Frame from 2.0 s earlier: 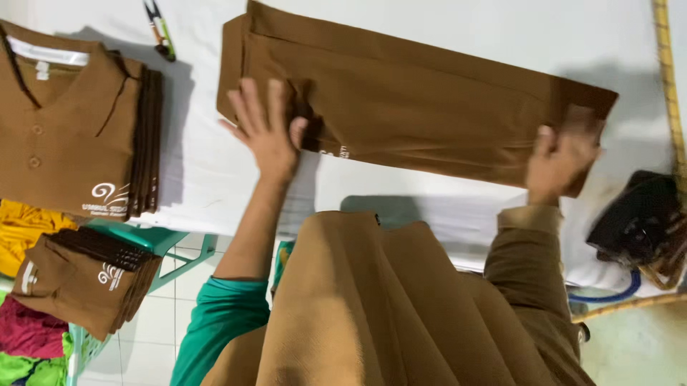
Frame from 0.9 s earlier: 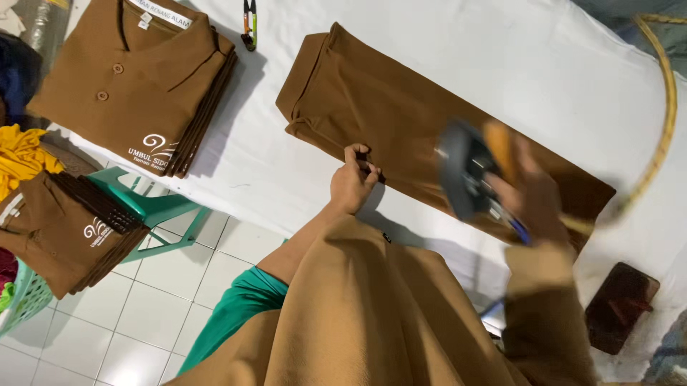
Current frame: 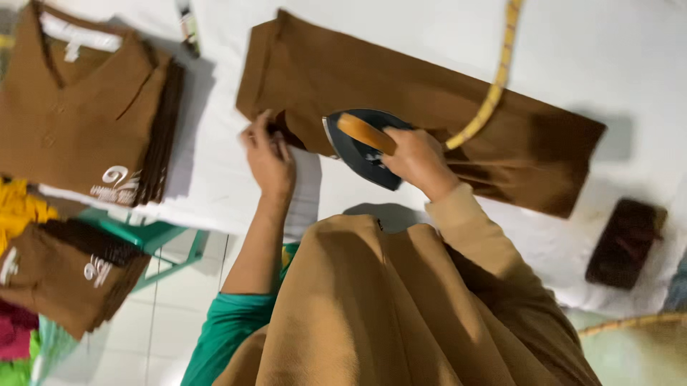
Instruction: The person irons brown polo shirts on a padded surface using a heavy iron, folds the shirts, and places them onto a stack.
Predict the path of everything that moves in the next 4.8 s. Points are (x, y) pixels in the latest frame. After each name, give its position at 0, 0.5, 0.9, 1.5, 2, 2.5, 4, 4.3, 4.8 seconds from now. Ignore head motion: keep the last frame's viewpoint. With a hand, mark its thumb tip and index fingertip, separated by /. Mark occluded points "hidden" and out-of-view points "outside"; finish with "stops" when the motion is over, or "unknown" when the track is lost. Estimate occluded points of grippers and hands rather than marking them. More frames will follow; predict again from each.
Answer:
brown polo shirt: (419, 107) (419, 107) (419, 107) (419, 107) (419, 107) (407, 115) (384, 101) (384, 102) (324, 81)
black iron with wooden handle: (368, 143) (524, 155) (580, 179) (636, 242) stops
left hand: (281, 134)/(273, 112) (378, 153)/(366, 114) (378, 155)/(362, 114) (500, 183)/(509, 141) (505, 195)/(530, 156) (522, 155)/(524, 127) (438, 129)/(433, 88) (463, 194)/(481, 146) (274, 113)/(292, 112)
right hand: (386, 147)/(384, 140) (541, 161)/(541, 152) (602, 188)/(597, 183) (657, 246)/outside (576, 175)/(586, 186) (551, 143)/(580, 116) (473, 180)/(492, 175) (478, 170)/(488, 176) (352, 100)/(356, 66)

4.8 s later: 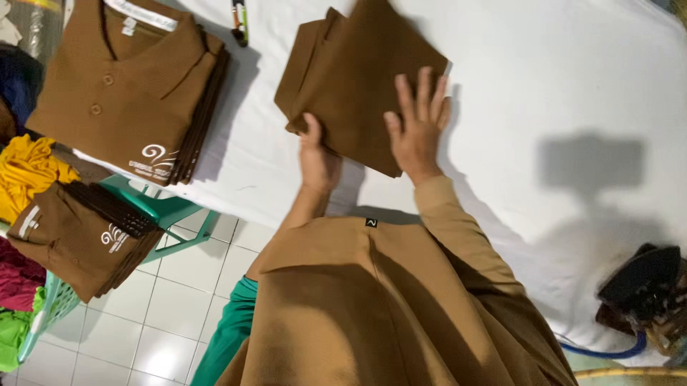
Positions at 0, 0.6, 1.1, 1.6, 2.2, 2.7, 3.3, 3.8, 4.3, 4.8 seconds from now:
brown polo shirt: (365, 88) (354, 92) (353, 91) (351, 91) (351, 91) (351, 91) (351, 91) (351, 91) (347, 95) (414, 121)
black iron with wooden handle: (646, 289) (646, 289) (646, 289) (651, 280) (640, 272) (385, 100) (457, 133) (561, 170) (569, 169) (569, 169)
left hand: (313, 114)/(330, 114) (276, 109)/(258, 101) (287, 117)/(277, 116) (343, 84)/(322, 43) (287, 121)/(275, 116) (290, 124)/(273, 114) (291, 126)/(272, 117) (290, 125)/(268, 111) (306, 122)/(269, 102) (325, 126)/(335, 46)
right hand: (393, 112)/(404, 79) (357, 109)/(369, 79) (394, 21)/(389, 4) (658, 266)/outside (621, 261)/(642, 243) (390, 105)/(396, 62) (460, 145)/(469, 138) (578, 160)/(644, 144) (328, 49)/(330, 16) (455, 141)/(475, 100)

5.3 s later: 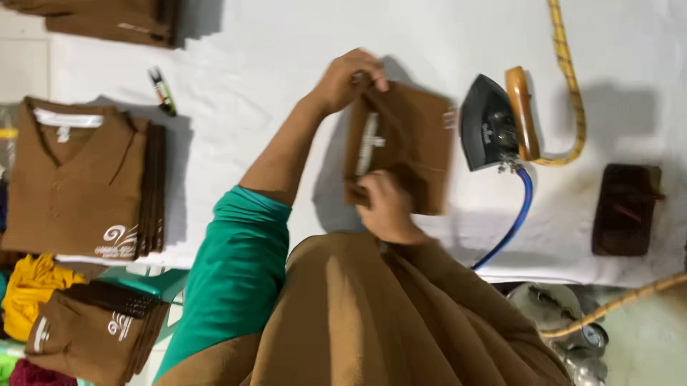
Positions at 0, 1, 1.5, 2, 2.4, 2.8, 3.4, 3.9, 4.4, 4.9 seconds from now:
brown polo shirt: (399, 145) (368, 146) (367, 136) (367, 135) (366, 136) (370, 139) (360, 148) (373, 146) stops
left hand: (358, 82)/(380, 86) (331, 85)/(325, 89) (287, 186)/(283, 186) (328, 191)/(317, 184) (315, 190)/(314, 189) (307, 191)/(298, 162) (308, 194)/(304, 165) (341, 82)/(321, 87) (350, 108)/(349, 82) (373, 134)/(358, 102)
right hand: (362, 198)/(361, 185) (372, 147)/(381, 119) (316, 182)/(313, 167) (316, 183)/(321, 169) (324, 185)/(322, 174) (318, 210)/(306, 181) (397, 135)/(408, 109) (375, 184)/(388, 155) (407, 213)/(424, 195) (414, 210)/(414, 205)

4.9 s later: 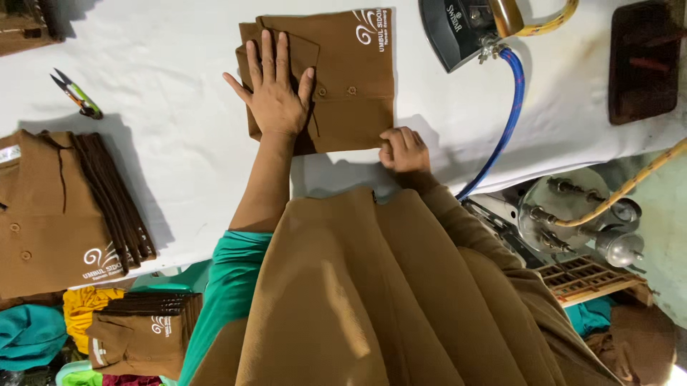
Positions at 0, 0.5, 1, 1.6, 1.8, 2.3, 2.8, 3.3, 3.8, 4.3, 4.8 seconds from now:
brown polo shirt: (324, 81) (324, 81) (324, 81) (324, 81) (324, 81) (324, 81) (324, 81) (324, 81) (312, 86) (309, 91) (167, 216)
black iron with wooden handle: (466, 24) (466, 24) outside (287, 64) (248, 32) (303, 121) (378, 109) (564, 79) (644, 62) hidden hidden
left hand: (311, 68)/(282, 35) (274, 77)/(240, 45) (272, 148)/(224, 130) (293, 150)/(264, 119) (292, 151)/(262, 120) (229, 161)/(194, 150) (270, 147)/(250, 132) (255, 164)/(240, 151) (266, 150)/(256, 153) (280, 138)/(272, 134) (115, 293)/(90, 278)
right hand: (389, 141)/(388, 136) (428, 137)/(422, 138) (476, 5)/outside (304, 48)/(291, 30) (253, 16)/(254, 3) (327, 139)/(312, 120) (398, 125)/(395, 108) (574, 80)/(612, 32) outside (273, 50)/(263, 7) (231, 164)/(201, 121)

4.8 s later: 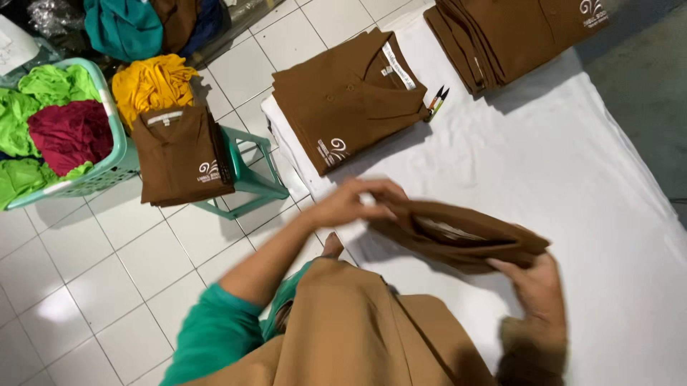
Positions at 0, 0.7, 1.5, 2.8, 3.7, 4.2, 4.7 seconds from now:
brown polo shirt: (456, 234) (359, 94) (365, 76) stops
brown polo shirt: hidden hidden hidden outside outside (514, 296) (517, 321)
left hand: (394, 214)/(405, 196) (379, 25)/outside (395, 140)/(370, 98) (366, 339)/(386, 336) (571, 314)/(585, 312) (442, 230)/(451, 217) (484, 278)/(487, 240)
right hand: (489, 259)/(504, 227) (403, 117)/(418, 118) (414, 318)/(421, 309) outside unknown

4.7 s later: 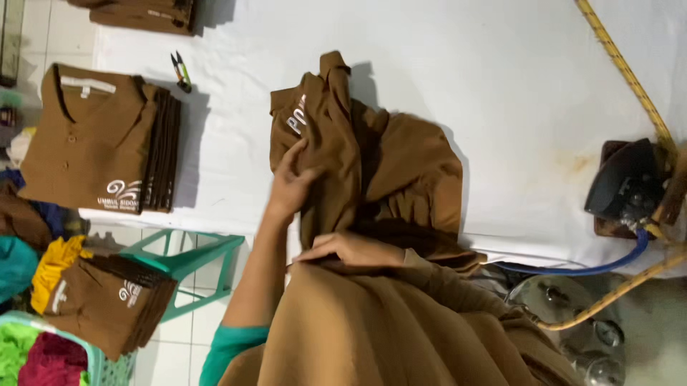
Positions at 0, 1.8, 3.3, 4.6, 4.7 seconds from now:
brown polo shirt: (365, 172) (341, 174) (348, 161) (366, 166) (362, 168)
left hand: (323, 168)/(304, 140) (289, 184)/(272, 160) (344, 83)/(344, 99) (297, 115)/(288, 98) (289, 116)/(289, 103)
right hand: (319, 260)/(298, 253) (457, 176)/(460, 171) (368, 129)/(379, 123) (581, 113)/(615, 119) (622, 158)/outside

